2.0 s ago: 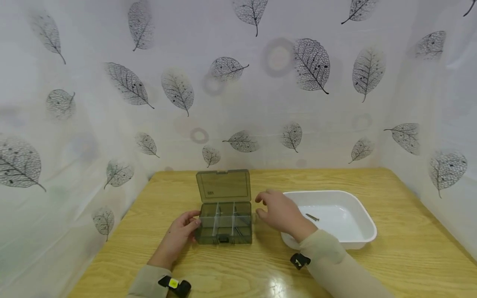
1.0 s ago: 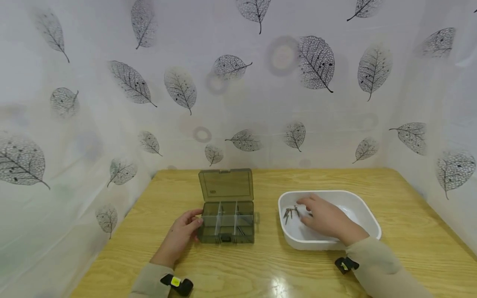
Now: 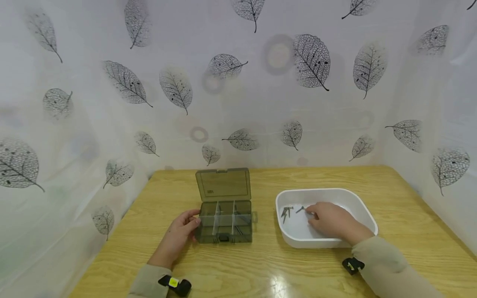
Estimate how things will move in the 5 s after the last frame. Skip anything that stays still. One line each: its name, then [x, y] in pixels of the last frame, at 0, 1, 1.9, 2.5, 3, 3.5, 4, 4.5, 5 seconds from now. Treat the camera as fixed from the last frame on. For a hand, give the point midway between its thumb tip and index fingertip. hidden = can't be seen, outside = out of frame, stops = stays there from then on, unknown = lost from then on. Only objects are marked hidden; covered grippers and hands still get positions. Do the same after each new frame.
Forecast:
small metal screw: [300, 209] [303, 211] [259, 205] hidden hidden hidden hidden hidden hidden
right hand: [308, 217] [310, 215] [259, 206] [243, 214] [251, 212] [279, 210] [320, 209] [319, 216] [324, 221]

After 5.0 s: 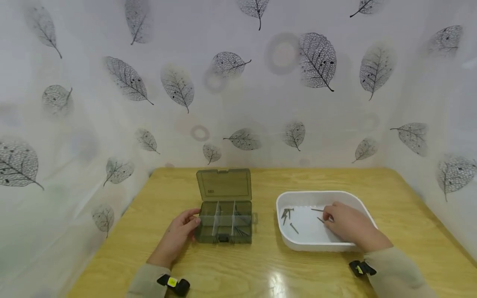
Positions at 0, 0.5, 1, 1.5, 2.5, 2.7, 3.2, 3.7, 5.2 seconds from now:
small metal screw: [321, 220] [321, 221] [308, 212] [259, 218] hidden hidden hidden hidden hidden
small metal screw: [294, 228] [294, 228] [294, 228] [294, 228] [294, 228] [294, 228] [294, 228] [294, 228] [291, 217]
right hand: [325, 224] [329, 224] [312, 215] [264, 220] [229, 223] [233, 222] [257, 215] [291, 218] [293, 216]

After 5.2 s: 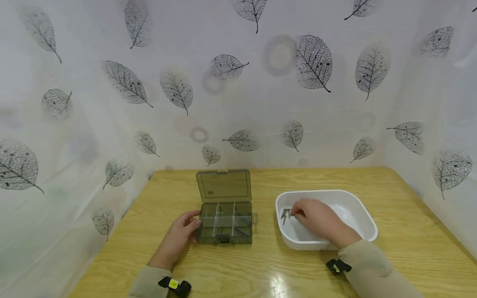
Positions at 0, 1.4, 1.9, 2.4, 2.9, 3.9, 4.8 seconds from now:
right hand: [292, 216] [219, 224] [230, 220] [258, 214] [302, 210] [319, 216] [317, 216]

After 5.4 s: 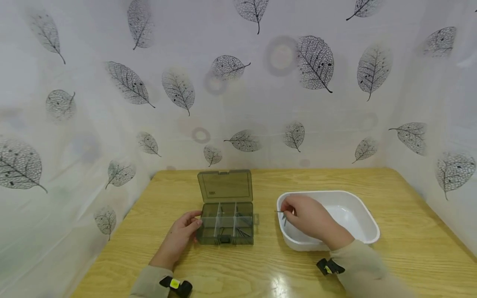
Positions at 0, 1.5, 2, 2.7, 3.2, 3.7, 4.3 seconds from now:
small metal screw: [290, 215] [290, 215] [290, 215] [290, 215] [291, 216] [299, 227] [290, 215]
right hand: [283, 214] [236, 211] [264, 211] [293, 216] [295, 222] [302, 226] [295, 215]

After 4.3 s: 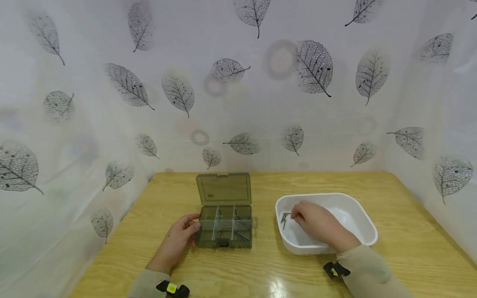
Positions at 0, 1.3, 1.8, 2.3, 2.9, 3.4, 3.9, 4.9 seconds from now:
small metal screw: [288, 214] [288, 214] [288, 214] [288, 214] [288, 214] [288, 213] [299, 223] [298, 218]
right hand: [294, 218] [223, 216] [225, 214] [253, 211] [293, 215] [292, 223] [300, 228] [298, 219]

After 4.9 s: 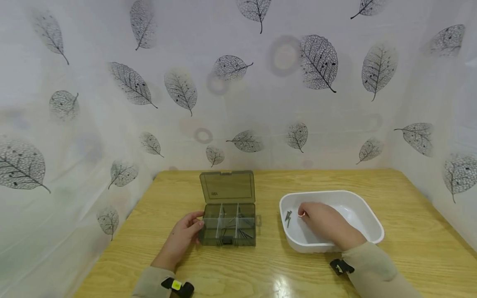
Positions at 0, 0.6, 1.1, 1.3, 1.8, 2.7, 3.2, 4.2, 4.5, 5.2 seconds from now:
small metal screw: [288, 223] [288, 223] [288, 223] [288, 223] [288, 223] [288, 223] [288, 223] [300, 233] [297, 226] [290, 211]
right hand: [302, 218] [277, 210] [235, 212] [222, 210] [208, 207] [264, 211] [297, 216] [303, 232] [303, 226] [289, 211]

